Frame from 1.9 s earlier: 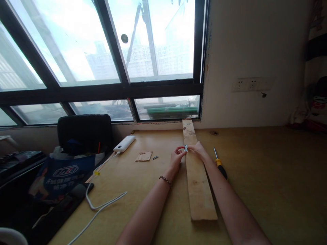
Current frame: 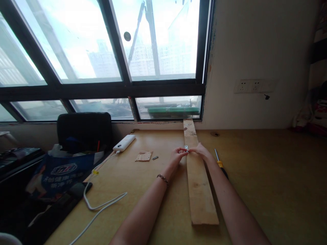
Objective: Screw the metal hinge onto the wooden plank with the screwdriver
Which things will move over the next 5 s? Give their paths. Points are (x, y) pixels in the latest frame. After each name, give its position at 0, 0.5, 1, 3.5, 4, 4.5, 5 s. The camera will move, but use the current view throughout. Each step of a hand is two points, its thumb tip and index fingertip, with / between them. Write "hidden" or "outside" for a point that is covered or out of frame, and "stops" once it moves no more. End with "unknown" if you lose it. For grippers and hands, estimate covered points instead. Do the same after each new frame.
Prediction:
small dark screw: hidden hidden (181, 147) (154, 156) hidden hidden hidden
left hand: (189, 152)/(187, 152) (190, 153)/(187, 152) (183, 147)/(181, 146) (154, 157)/(151, 156) (166, 156)/(166, 156) (184, 150)/(187, 153) (186, 151)/(185, 150)

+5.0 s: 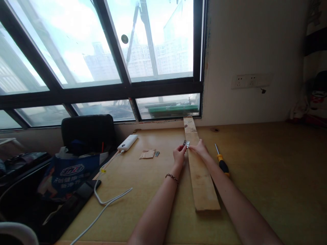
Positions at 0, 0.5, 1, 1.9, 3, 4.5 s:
small metal hinge: (186, 144) (179, 144) (146, 151) (151, 153) (149, 153) (148, 154)
left hand: (187, 146)/(186, 146) (178, 146)/(177, 146) (145, 153)/(142, 153) (148, 154)/(147, 155) (147, 154)/(145, 156) (191, 167)/(188, 162)
right hand: (188, 146)/(197, 141) (217, 152)/(222, 145) (218, 153)/(221, 149) (218, 154)/(220, 149) (218, 155)/(219, 150) (201, 167)/(200, 165)

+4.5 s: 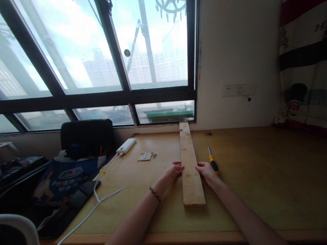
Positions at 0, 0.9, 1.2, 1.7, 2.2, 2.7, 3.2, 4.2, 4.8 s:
long wooden plank: (190, 163) (163, 164) (163, 163) (161, 162) stops
yellow and black screwdriver: (212, 160) (212, 160) (212, 160) (212, 160) (212, 160) (212, 160) (201, 160) (172, 156) (174, 157)
right hand: (194, 167)/(193, 165) (167, 169)/(165, 167) (166, 167)/(166, 166) (166, 166)/(166, 163) (171, 165)/(172, 160) (211, 161)/(214, 157) (201, 158)/(202, 157) (198, 156)/(196, 157) (197, 156)/(195, 158)

